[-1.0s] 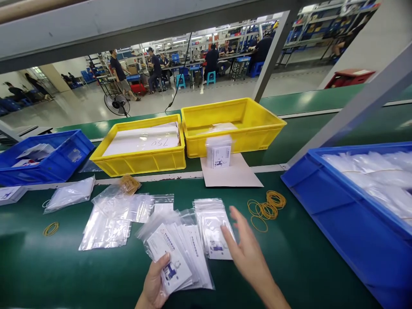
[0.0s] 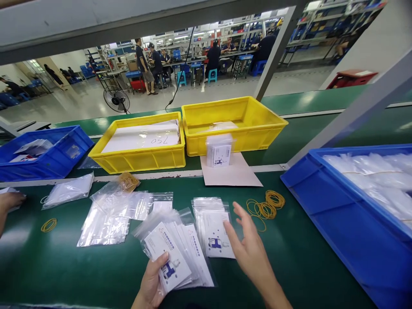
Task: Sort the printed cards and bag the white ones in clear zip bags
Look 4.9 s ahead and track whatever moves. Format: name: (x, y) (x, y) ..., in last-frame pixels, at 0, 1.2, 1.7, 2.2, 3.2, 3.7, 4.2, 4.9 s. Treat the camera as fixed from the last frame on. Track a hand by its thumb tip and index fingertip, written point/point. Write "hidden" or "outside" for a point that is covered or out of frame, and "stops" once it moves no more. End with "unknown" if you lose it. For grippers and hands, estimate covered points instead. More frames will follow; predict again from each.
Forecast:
bunch of white printed cards in clear zip bags: (173, 252) (175, 252) (173, 253) (169, 251) (174, 253) (174, 253) (170, 250) (181, 251)
left hand: (171, 252)/(168, 239) (174, 250)/(171, 239) (170, 253)/(172, 240) (171, 251)/(170, 238) (175, 251)/(172, 236) (175, 254)/(173, 236) (174, 251)/(170, 236) (178, 251)/(180, 233)
right hand: (225, 221)/(230, 204) (200, 239)/(204, 259) (217, 225)/(218, 212) (221, 224)/(222, 211) (220, 225)/(224, 209) (220, 227)/(234, 245) (217, 234)/(222, 252) (214, 236)/(218, 249)

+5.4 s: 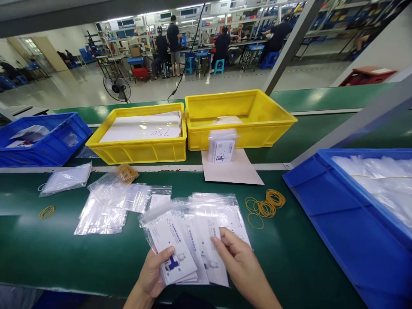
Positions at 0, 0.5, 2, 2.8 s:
right hand: (213, 236)/(220, 256) (217, 234)/(220, 252) (197, 243)/(193, 256) (218, 232)/(220, 250)

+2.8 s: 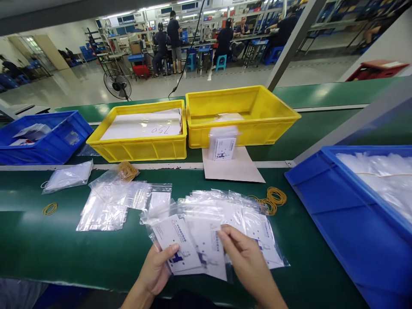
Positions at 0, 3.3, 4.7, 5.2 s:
bunch of white printed cards in clear zip bags: (177, 243) (210, 219) hidden hidden
left hand: (178, 242)/(178, 226) (203, 205)/(206, 204) unknown
right hand: (216, 229)/(218, 248) (213, 213)/(212, 197) unknown

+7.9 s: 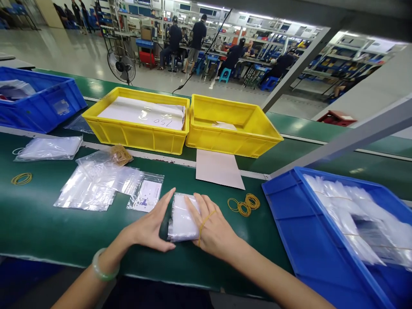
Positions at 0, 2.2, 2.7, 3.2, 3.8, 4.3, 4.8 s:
bunch of white printed cards in clear zip bags: (185, 217) (190, 224) (182, 226) (191, 225) (202, 219) stops
yellow rubber band: (206, 220) (187, 258) hidden hidden (205, 216) (199, 219) (199, 219)
yellow rubber band: hidden (234, 201) (234, 201) (234, 201) (236, 201) (220, 204) (176, 247)
right hand: (192, 236)/(183, 198) (191, 278)/(189, 266) (216, 226)/(211, 208) (232, 215)/(217, 196) (235, 205)/(236, 209) (228, 201)/(225, 207) (215, 257)/(203, 255)

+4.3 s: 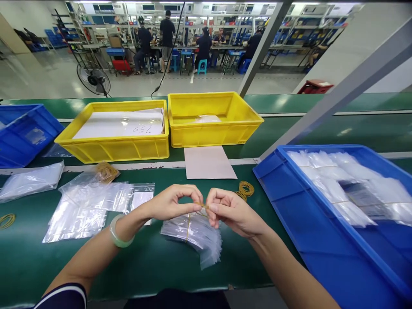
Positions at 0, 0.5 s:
yellow rubber band: (203, 207) (170, 259)
left hand: (204, 213)/(199, 213) (144, 244)/(160, 200)
right hand: (207, 203)/(209, 208) (203, 265)/(193, 265)

